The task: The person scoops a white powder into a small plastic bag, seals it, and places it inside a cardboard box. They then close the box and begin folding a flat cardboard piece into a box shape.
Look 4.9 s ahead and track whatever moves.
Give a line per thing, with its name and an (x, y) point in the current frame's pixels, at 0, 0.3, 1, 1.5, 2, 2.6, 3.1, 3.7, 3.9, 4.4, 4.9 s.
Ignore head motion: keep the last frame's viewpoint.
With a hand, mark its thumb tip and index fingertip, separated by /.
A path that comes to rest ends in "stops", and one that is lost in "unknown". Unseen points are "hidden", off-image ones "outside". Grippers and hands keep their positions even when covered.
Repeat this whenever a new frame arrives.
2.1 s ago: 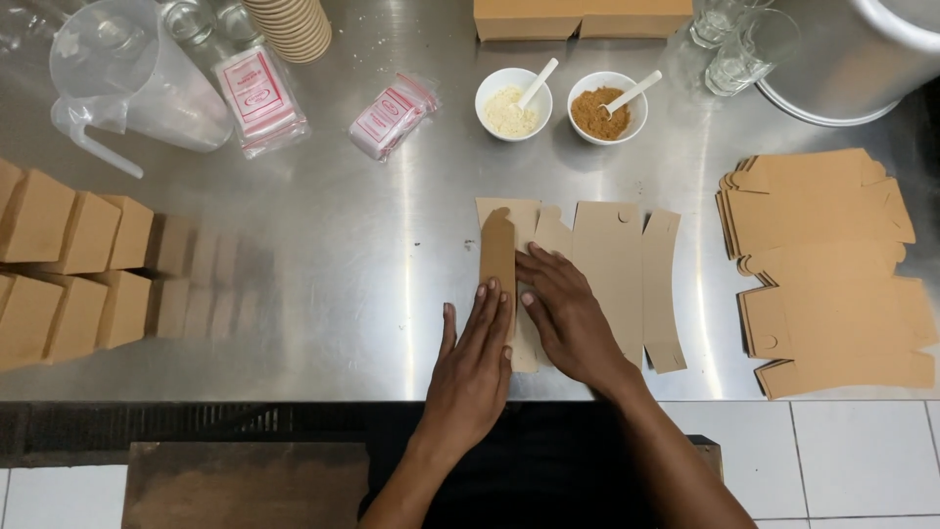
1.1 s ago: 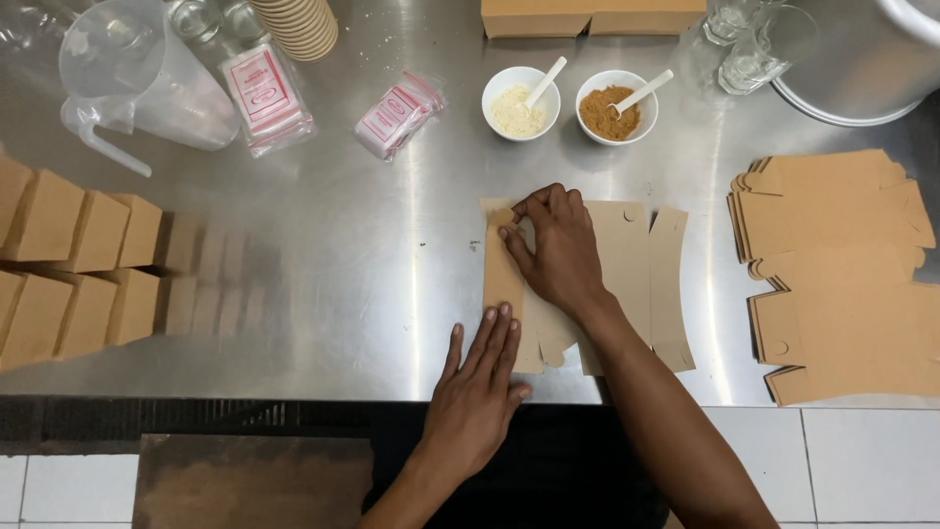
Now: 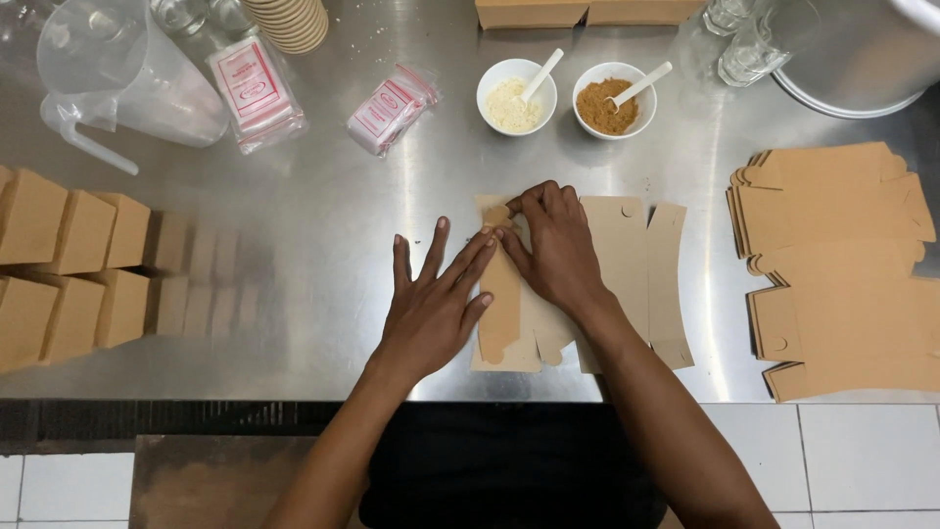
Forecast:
left hand: (490, 294)/(492, 243) (492, 297)/(493, 240) (505, 376)/(492, 301) (512, 410)/(493, 331) (515, 395)/(499, 348) (522, 323)/(495, 303) (456, 312)/(453, 319) (446, 281)/(454, 246) (452, 278)/(455, 247) (452, 283)/(467, 240) (450, 282)/(441, 229)
right hand: (504, 230)/(514, 216) (503, 225)/(512, 202) (503, 225)/(513, 197) (503, 226)/(514, 196) (502, 225)/(514, 196) (528, 208)/(525, 190) (533, 211)/(528, 190) (491, 248)/(484, 215) (495, 251)/(485, 224) (493, 253)/(485, 244) (493, 251)/(472, 237)

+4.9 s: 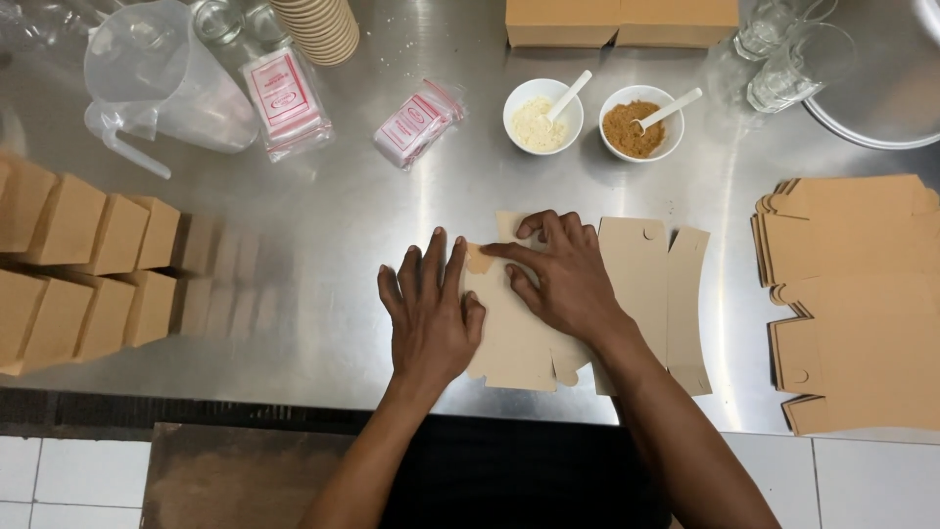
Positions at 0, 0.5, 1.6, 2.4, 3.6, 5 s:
left hand: (467, 298)/(460, 245) (470, 299)/(462, 244) (475, 260)/(479, 239) (481, 264)/(502, 210) (519, 322)/(512, 287) (544, 277)/(525, 269)
right hand: (512, 269)/(491, 254) (514, 272)/(496, 263) (575, 241)/(568, 216) (577, 243)/(567, 213) (545, 280)/(526, 259) (589, 258)/(583, 233)

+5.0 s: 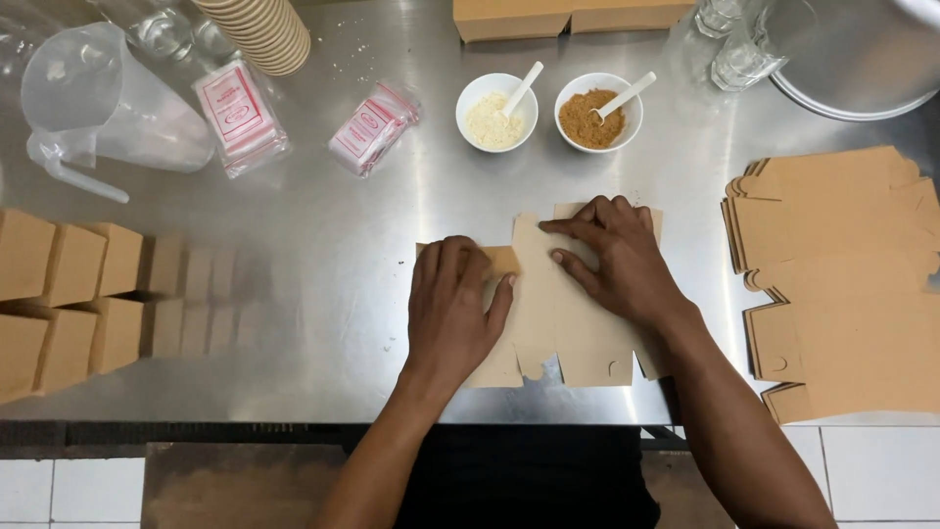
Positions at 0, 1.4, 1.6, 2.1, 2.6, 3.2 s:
left hand: (507, 278)/(489, 270) (505, 293)/(532, 247) (511, 294)/(543, 241) (512, 294)/(547, 242) (509, 292)/(533, 246) (492, 291)/(522, 245)
right hand: (554, 254)/(548, 229) (565, 258)/(562, 218) (580, 248)/(577, 209) (639, 220)/(627, 189) (608, 227)/(613, 197) (597, 225)/(618, 215)

